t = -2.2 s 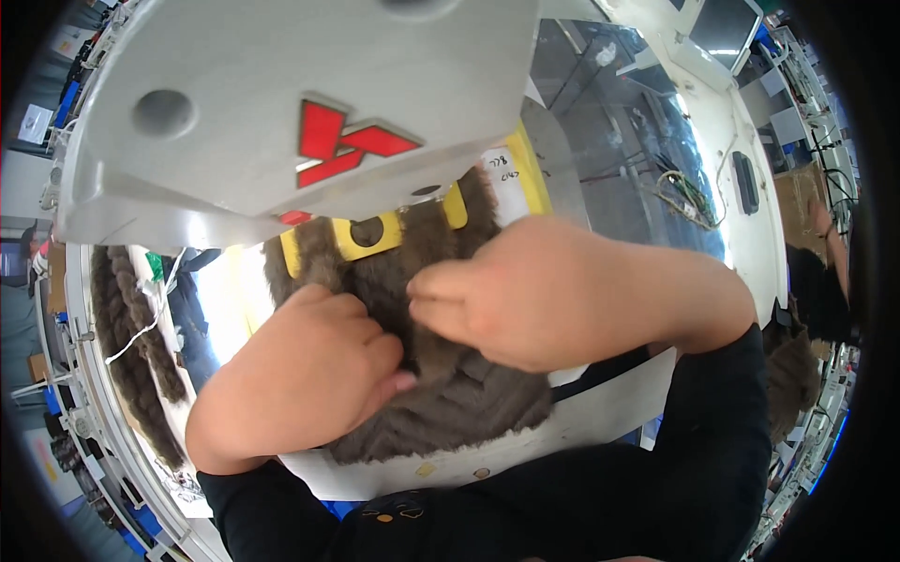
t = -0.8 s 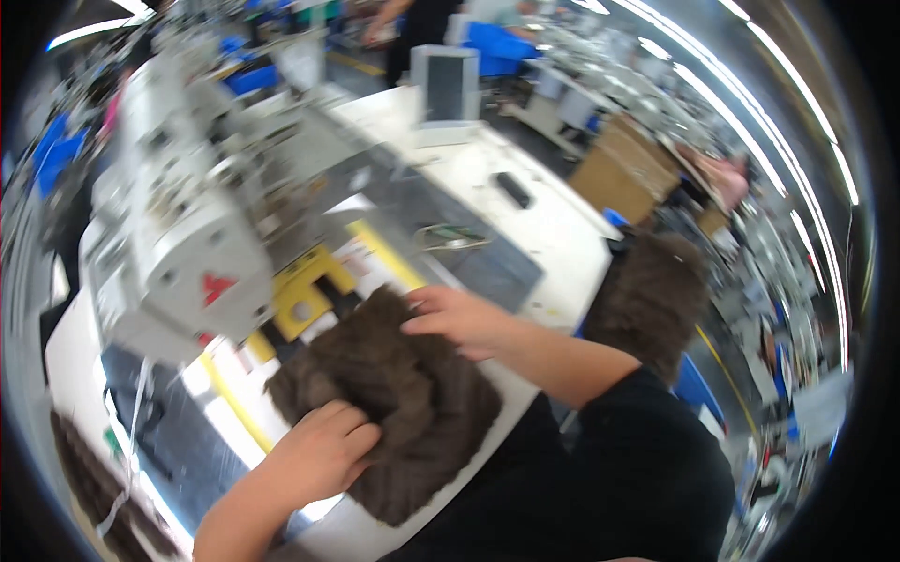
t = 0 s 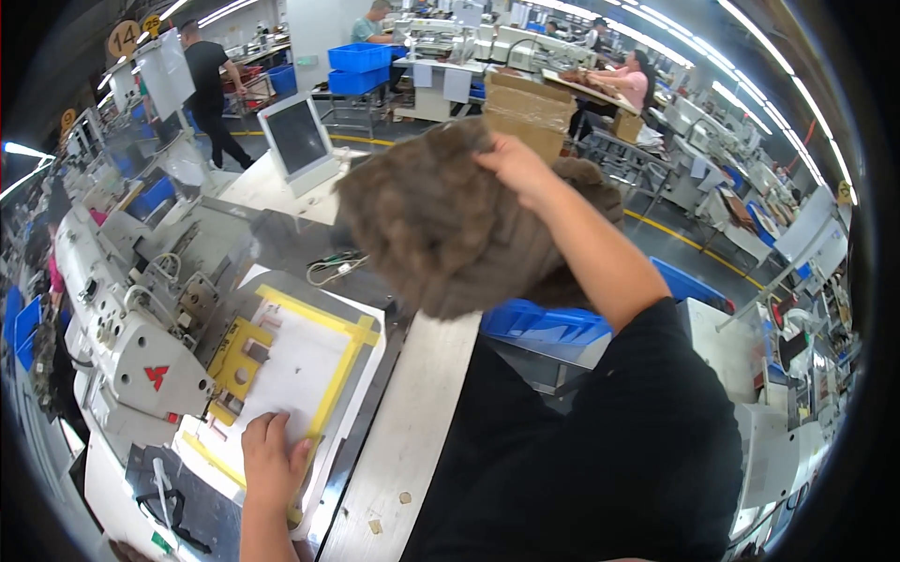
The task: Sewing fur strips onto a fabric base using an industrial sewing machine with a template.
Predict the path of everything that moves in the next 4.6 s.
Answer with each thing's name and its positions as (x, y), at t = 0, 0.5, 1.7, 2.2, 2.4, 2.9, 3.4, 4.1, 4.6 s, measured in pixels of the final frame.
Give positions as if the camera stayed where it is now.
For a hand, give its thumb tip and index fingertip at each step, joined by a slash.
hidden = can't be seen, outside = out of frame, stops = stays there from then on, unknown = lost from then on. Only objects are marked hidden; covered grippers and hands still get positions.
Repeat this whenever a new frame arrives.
brown fur panel with fur loop handle: (439, 218) (468, 210) (453, 199) stops
left hand: (306, 447)/(285, 418) (302, 437)/(279, 416) (294, 434)/(269, 417) (253, 475)/(237, 476) outside outside outside unknown
right hand: (468, 155)/(454, 146) (488, 168)/(487, 162) (364, 220)/(361, 210) (374, 209)/(374, 204) (362, 214)/(362, 210) (368, 211)/(364, 204) (368, 212)/(365, 206) (364, 229)/(359, 222) (372, 206)/(367, 197)

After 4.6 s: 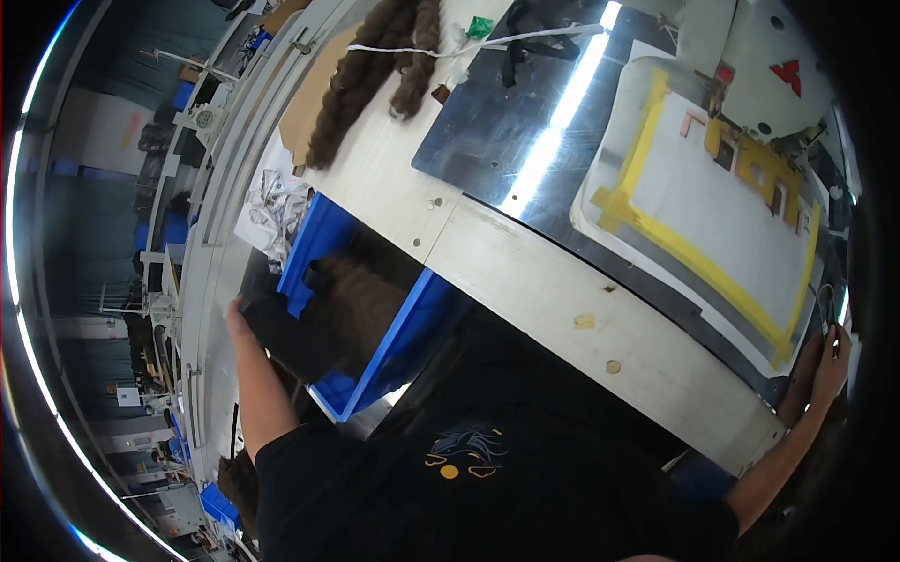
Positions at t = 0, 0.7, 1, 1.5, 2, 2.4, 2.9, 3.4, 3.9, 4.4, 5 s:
brown fur panel with black straps: (302, 337) (611, 201) (624, 253) (663, 344) (672, 337) (673, 320) (684, 295) (688, 316) stops
left hand: (235, 295)/(245, 294) (678, 298)/(686, 273) (670, 182)/(664, 159) (698, 238)/(692, 216) (676, 150)/(681, 143) (659, 119)/(657, 111) (646, 137)/(637, 117) (686, 213)/(693, 180) (682, 206)/(693, 188) (681, 206)/(688, 190) (681, 205)/(688, 193)
right hand: (836, 332)/(841, 324) (681, 320)/(676, 266) (705, 297)/(704, 285) (745, 323)/(743, 316) (776, 236)/(769, 243) (783, 226)/(786, 245) (806, 220)/(809, 217) (771, 290)/(783, 274) (768, 285)/(774, 288) (768, 284)/(767, 290) (783, 268)/(776, 239)

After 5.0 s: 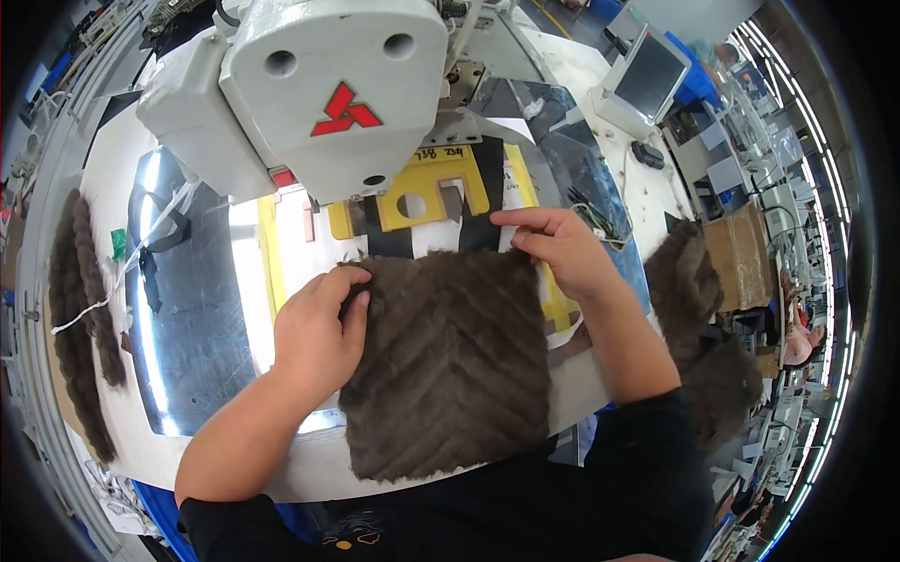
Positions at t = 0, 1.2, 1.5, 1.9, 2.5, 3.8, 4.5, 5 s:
brown fur panel with black straps: (447, 362) (435, 356) (437, 346) (435, 313) (427, 305) (436, 308) (433, 297) (413, 302)
left hand: (360, 297)/(359, 280) (346, 317)/(321, 279) (337, 311)/(331, 270) (330, 265)/(324, 233) (324, 265)/(318, 244) (300, 269)/(306, 236) (315, 266)/(322, 235) (263, 212)/(254, 208)
right hand: (515, 242)/(490, 222) (511, 306)/(509, 274) (508, 276)/(505, 241) (500, 225)/(498, 197) (501, 228)/(493, 186) (489, 232)/(481, 212) (501, 223)/(494, 206) (507, 216)/(502, 191)

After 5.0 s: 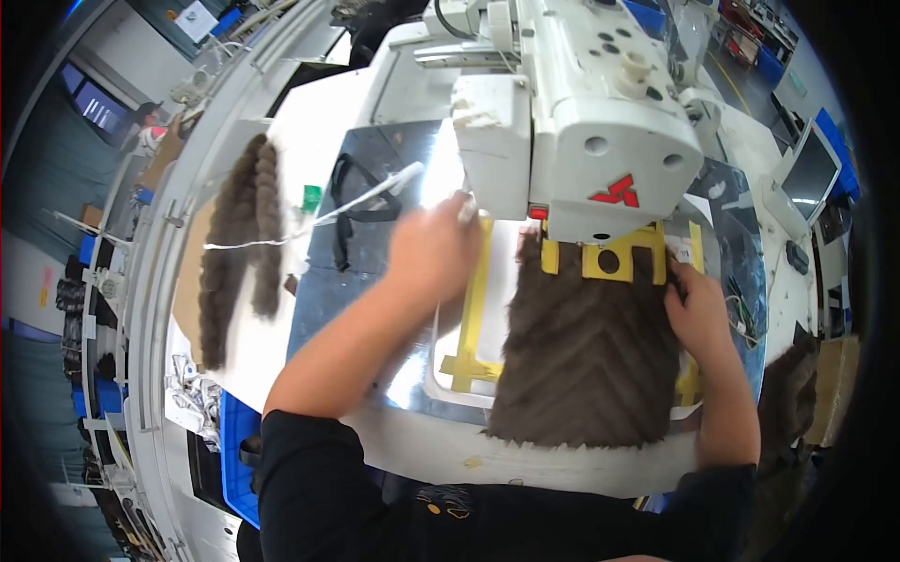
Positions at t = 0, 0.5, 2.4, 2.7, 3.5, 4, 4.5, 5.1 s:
brown fur panel with black straps: (591, 344) (620, 341) stops
brown fur strip: (267, 233) (274, 222) (671, 376) (676, 391) (675, 400) (680, 401) (693, 403) (690, 402)
left hand: (471, 221)/(461, 214) (276, 206)/(267, 206) (577, 399)/(595, 369) (533, 384)/(561, 349) (580, 377)/(575, 374) (582, 372)/(578, 371) (582, 360)/(577, 361) (587, 370)/(580, 370)
right hand: (674, 288)/(674, 262) (667, 280)/(666, 255) (587, 383)/(584, 348) (602, 402)/(627, 377) (585, 452)/(608, 456) (592, 441)/(598, 448) (592, 430)/(604, 441) (590, 440)/(598, 444)

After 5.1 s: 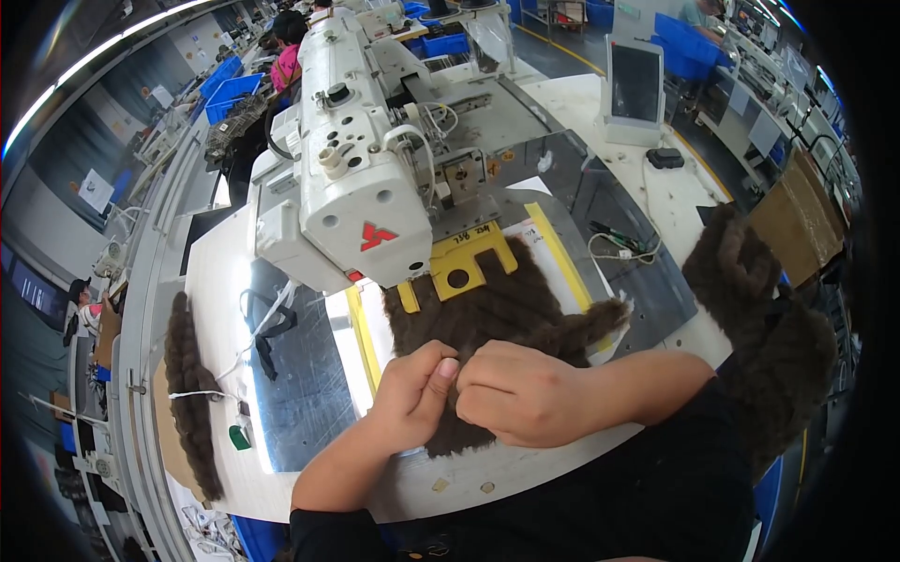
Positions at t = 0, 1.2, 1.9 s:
brown fur strip: (527, 343) (522, 348) (510, 360)
left hand: (456, 365)/(456, 368) (456, 382)/(463, 369) (455, 386)/(441, 354)
right hand: (478, 415)/(478, 414) (487, 405)/(483, 402) (462, 405)/(452, 367)

